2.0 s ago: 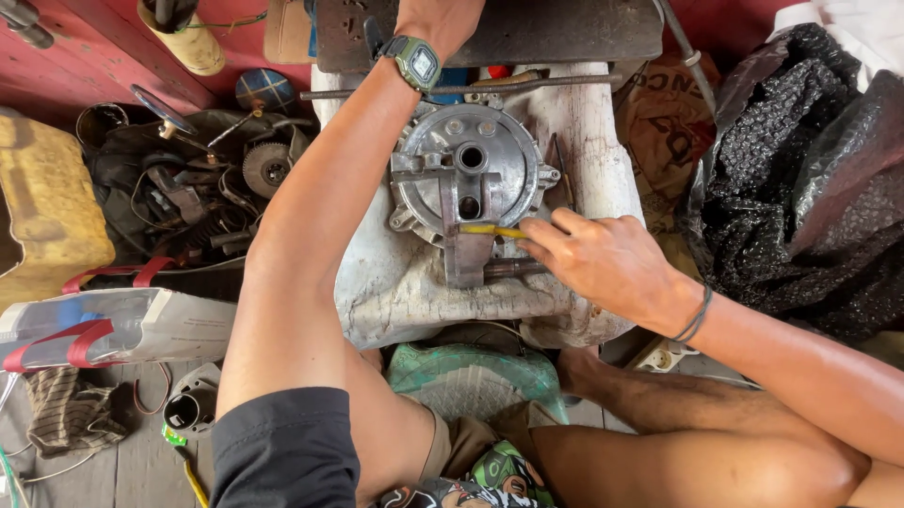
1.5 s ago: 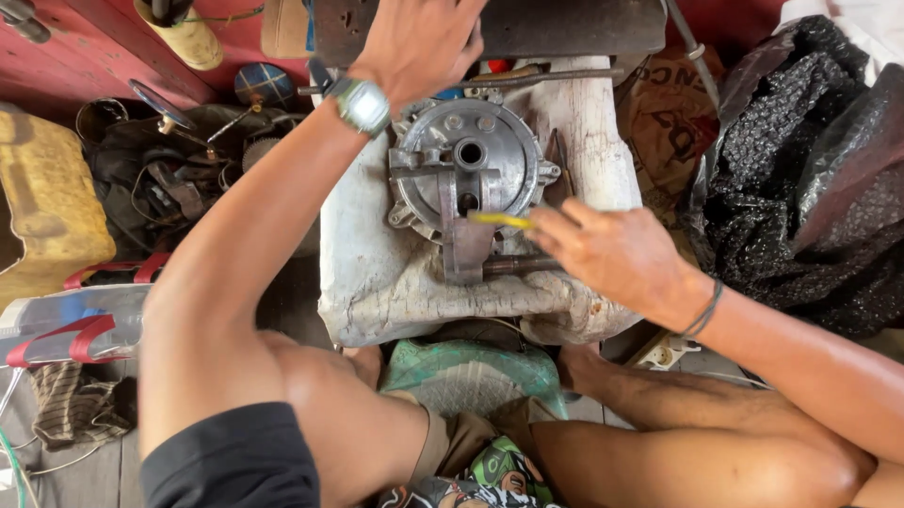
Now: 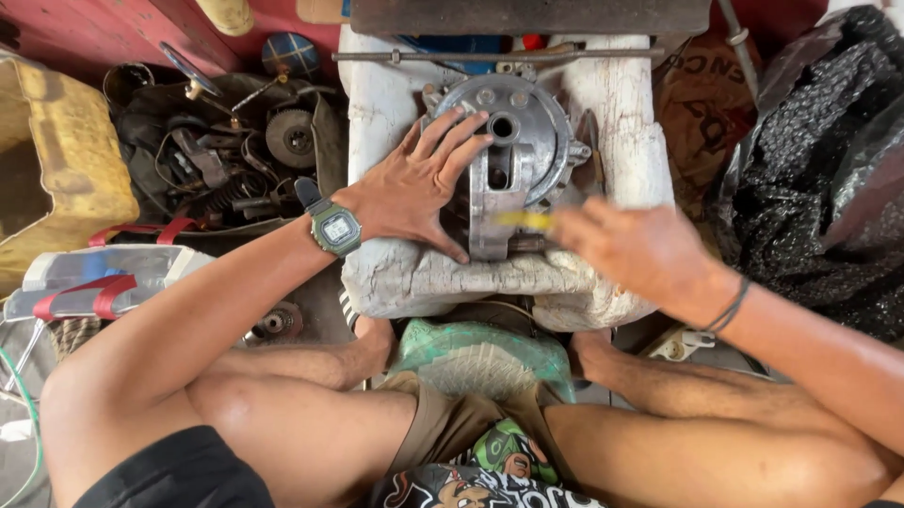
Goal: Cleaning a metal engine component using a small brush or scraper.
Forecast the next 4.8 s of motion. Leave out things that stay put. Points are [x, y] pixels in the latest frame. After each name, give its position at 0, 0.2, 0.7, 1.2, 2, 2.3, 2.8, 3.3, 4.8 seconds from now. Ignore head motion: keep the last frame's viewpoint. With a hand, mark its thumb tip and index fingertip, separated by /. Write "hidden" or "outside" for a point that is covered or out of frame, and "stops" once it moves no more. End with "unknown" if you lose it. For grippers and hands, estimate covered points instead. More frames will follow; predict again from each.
small yellow-handled brush: [544, 222] [538, 240] [553, 221] [565, 196] [569, 159] [558, 175] [567, 194] [574, 155] [534, 205]
left hand: [467, 265]/[489, 130] [471, 264]/[487, 129] [473, 256]/[486, 129] [476, 254]/[488, 128] stops
right hand: [572, 248]/[569, 208] [559, 257]/[564, 218] [573, 222]/[582, 213] [574, 210]/[581, 200] [602, 170]/[564, 171] [580, 188]/[578, 178] [575, 203]/[582, 198] [584, 171]/[591, 167] [548, 213]/[565, 206]

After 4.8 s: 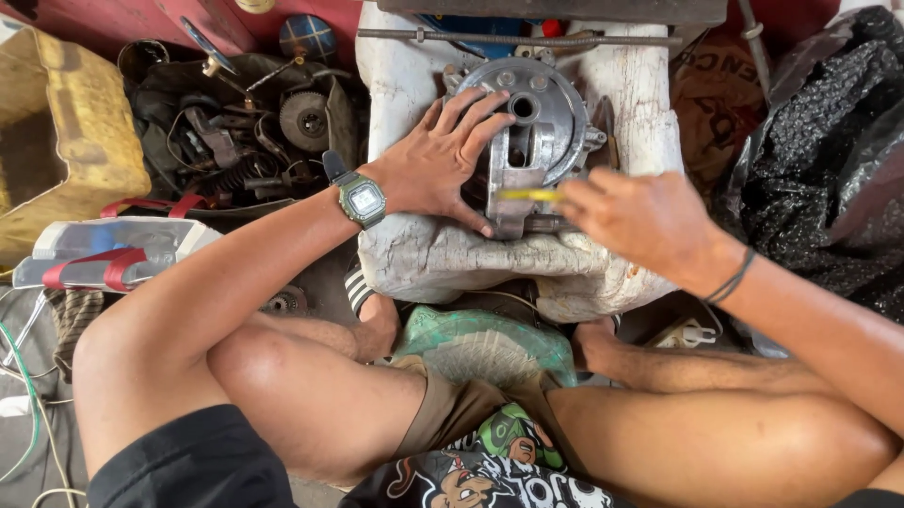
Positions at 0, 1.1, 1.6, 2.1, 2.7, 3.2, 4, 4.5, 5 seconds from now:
small yellow-handled brush: [552, 195] [586, 131] [604, 135] [594, 147] [587, 144] [584, 149] [559, 140] [606, 119] [622, 96]
right hand: [566, 204]/[583, 197] [538, 160]/[598, 125] [552, 166]/[592, 141] [542, 181]/[582, 158] [537, 189]/[576, 168] [525, 185]/[569, 159] [509, 178]/[548, 153] [538, 164]/[576, 148] [538, 156]/[587, 132]

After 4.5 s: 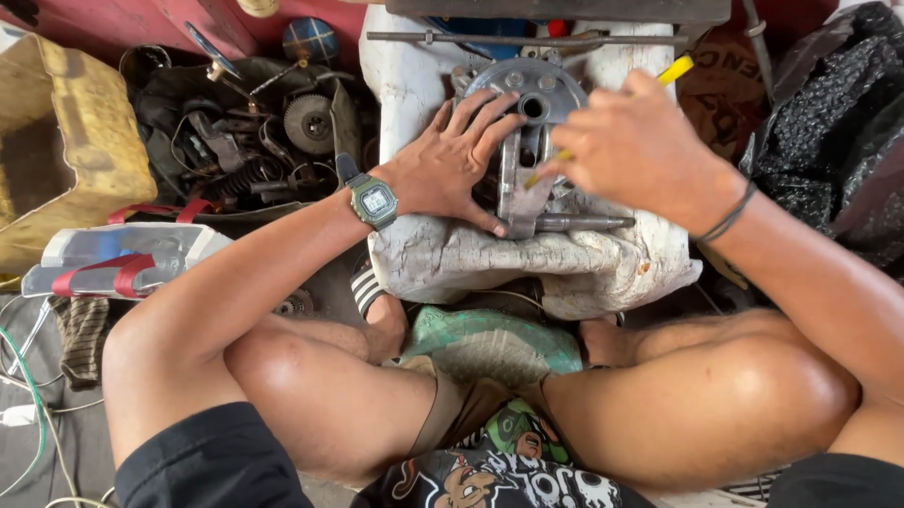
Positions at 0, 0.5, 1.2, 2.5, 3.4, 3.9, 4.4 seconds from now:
small yellow-handled brush: [606, 124] [621, 102] [616, 123] [587, 158] [585, 153] [615, 132] [596, 146]
right hand: [540, 170]/[577, 153] [540, 161]/[588, 137] [549, 157]/[580, 146] [532, 192]/[554, 166] [530, 187]/[547, 162] [541, 171]/[560, 150] [534, 174]/[554, 154]

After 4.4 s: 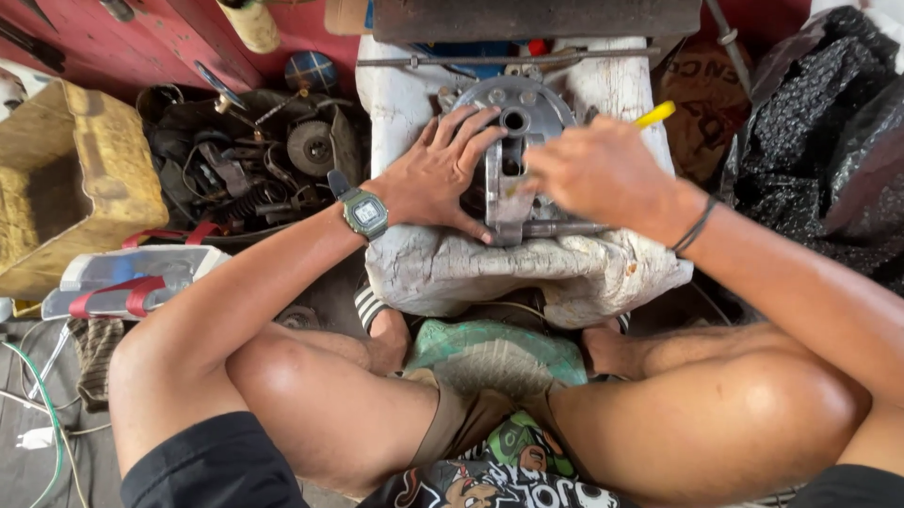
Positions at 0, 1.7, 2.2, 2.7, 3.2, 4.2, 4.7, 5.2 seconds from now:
small yellow-handled brush: [589, 151] [614, 169] [625, 160] [612, 168] [611, 165] [614, 175] [607, 185] [596, 201]
right hand: [528, 181]/[548, 160] [550, 185]/[565, 177] [552, 181]/[574, 174] [548, 181]/[553, 177] [561, 166]/[553, 170] [547, 192]/[555, 181] [552, 187]/[550, 189] [532, 208]/[564, 201]

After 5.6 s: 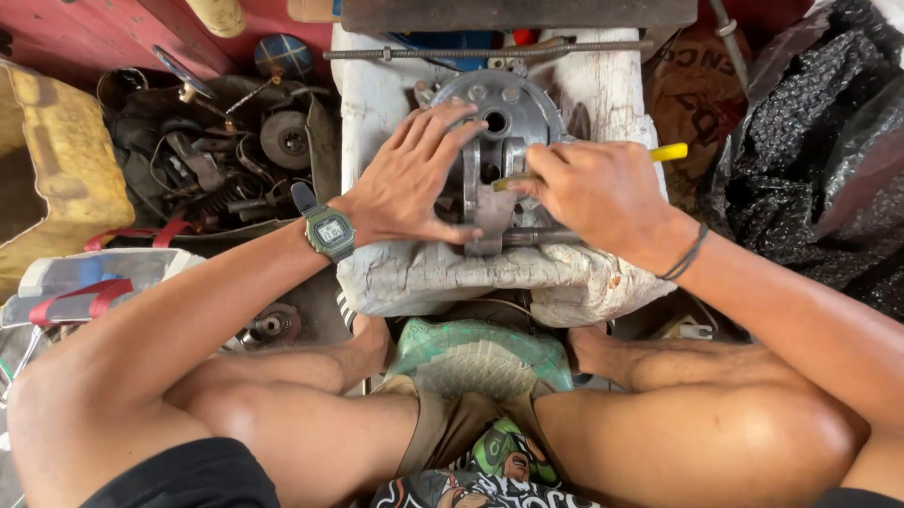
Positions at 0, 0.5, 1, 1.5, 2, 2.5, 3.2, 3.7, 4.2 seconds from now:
small yellow-handled brush: [588, 168] [572, 175] [558, 194] [563, 208] [571, 188] [572, 167] [555, 202] [557, 203] [576, 180]
left hand: [486, 234]/[485, 120] [480, 254]/[483, 130] [481, 250]/[483, 128] [481, 250]/[485, 129] [473, 254]/[484, 131] [482, 249]/[481, 124] stops
right hand: [518, 191]/[538, 177] [504, 205]/[521, 174] [495, 218]/[514, 183] [503, 230]/[514, 192] [509, 206]/[520, 182] [506, 189]/[522, 163] [487, 203]/[518, 193] [482, 206]/[522, 199] [505, 179]/[537, 177]

